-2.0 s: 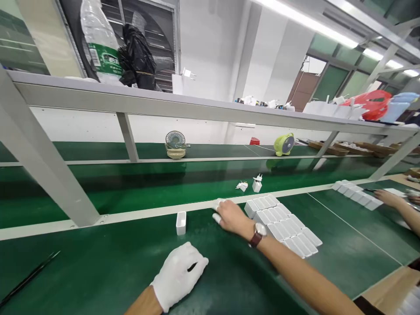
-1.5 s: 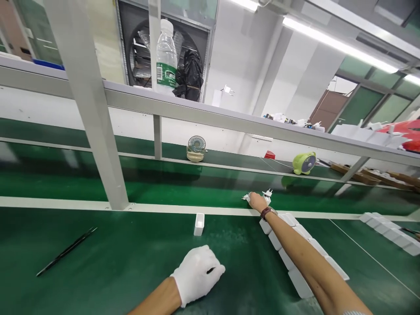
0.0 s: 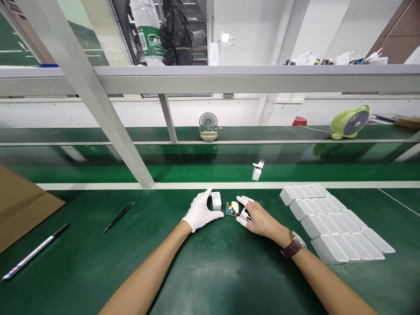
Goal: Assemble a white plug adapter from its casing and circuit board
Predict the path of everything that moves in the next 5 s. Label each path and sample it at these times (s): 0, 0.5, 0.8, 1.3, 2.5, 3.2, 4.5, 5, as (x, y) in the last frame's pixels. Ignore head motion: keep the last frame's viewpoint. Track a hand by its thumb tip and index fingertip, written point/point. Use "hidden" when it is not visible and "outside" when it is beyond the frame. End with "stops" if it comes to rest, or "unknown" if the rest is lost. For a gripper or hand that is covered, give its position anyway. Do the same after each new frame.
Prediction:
white adapter casing: (216, 201) (220, 207) (221, 207) (221, 210) (222, 211) stops
left hand: (221, 213)/(211, 187) (222, 215)/(221, 201) (222, 215)/(221, 197) (222, 215)/(224, 197) (224, 215)/(229, 200) stops

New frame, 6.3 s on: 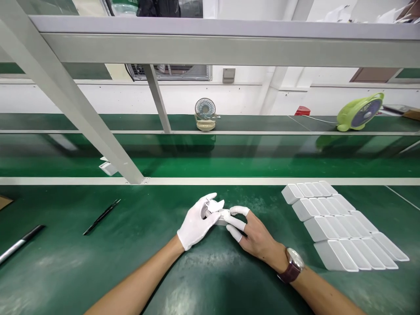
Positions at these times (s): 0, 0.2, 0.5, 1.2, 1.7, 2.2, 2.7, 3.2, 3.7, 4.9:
white adapter casing: (222, 219) (224, 221) (224, 220) (217, 228) (214, 220) (216, 222) stops
circuit board with white plug cap: (217, 208) (217, 210) (220, 211) (216, 218) (220, 206) (216, 214) stops
left hand: (220, 212)/(216, 194) (221, 216)/(218, 196) (222, 217)/(222, 197) (218, 216)/(218, 209) (196, 196)/(204, 193) (215, 208)/(214, 202) stops
right hand: (233, 227)/(225, 217) (233, 231)/(225, 221) (233, 230)/(226, 223) (230, 233)/(219, 224) (229, 224)/(220, 217) (226, 227)/(223, 212) (227, 227)/(221, 214) (224, 227)/(222, 217) (222, 227)/(223, 218) (226, 227)/(220, 217)

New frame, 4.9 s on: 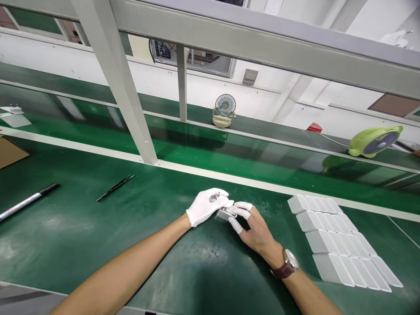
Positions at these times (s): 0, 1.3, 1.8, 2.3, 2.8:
white adapter casing: (226, 214) (236, 204) (237, 209) stops
circuit board with white plug cap: (227, 207) (237, 193) (234, 198) (236, 199) (232, 200)
left hand: (230, 200)/(228, 196) (236, 212)/(232, 187) (237, 212)/(236, 194) (233, 210)/(235, 193) (236, 212)/(232, 203)
right hand: (234, 220)/(232, 209) (246, 201)/(240, 196) (244, 203)/(236, 206) (237, 212)/(237, 202) (240, 216)/(237, 207)

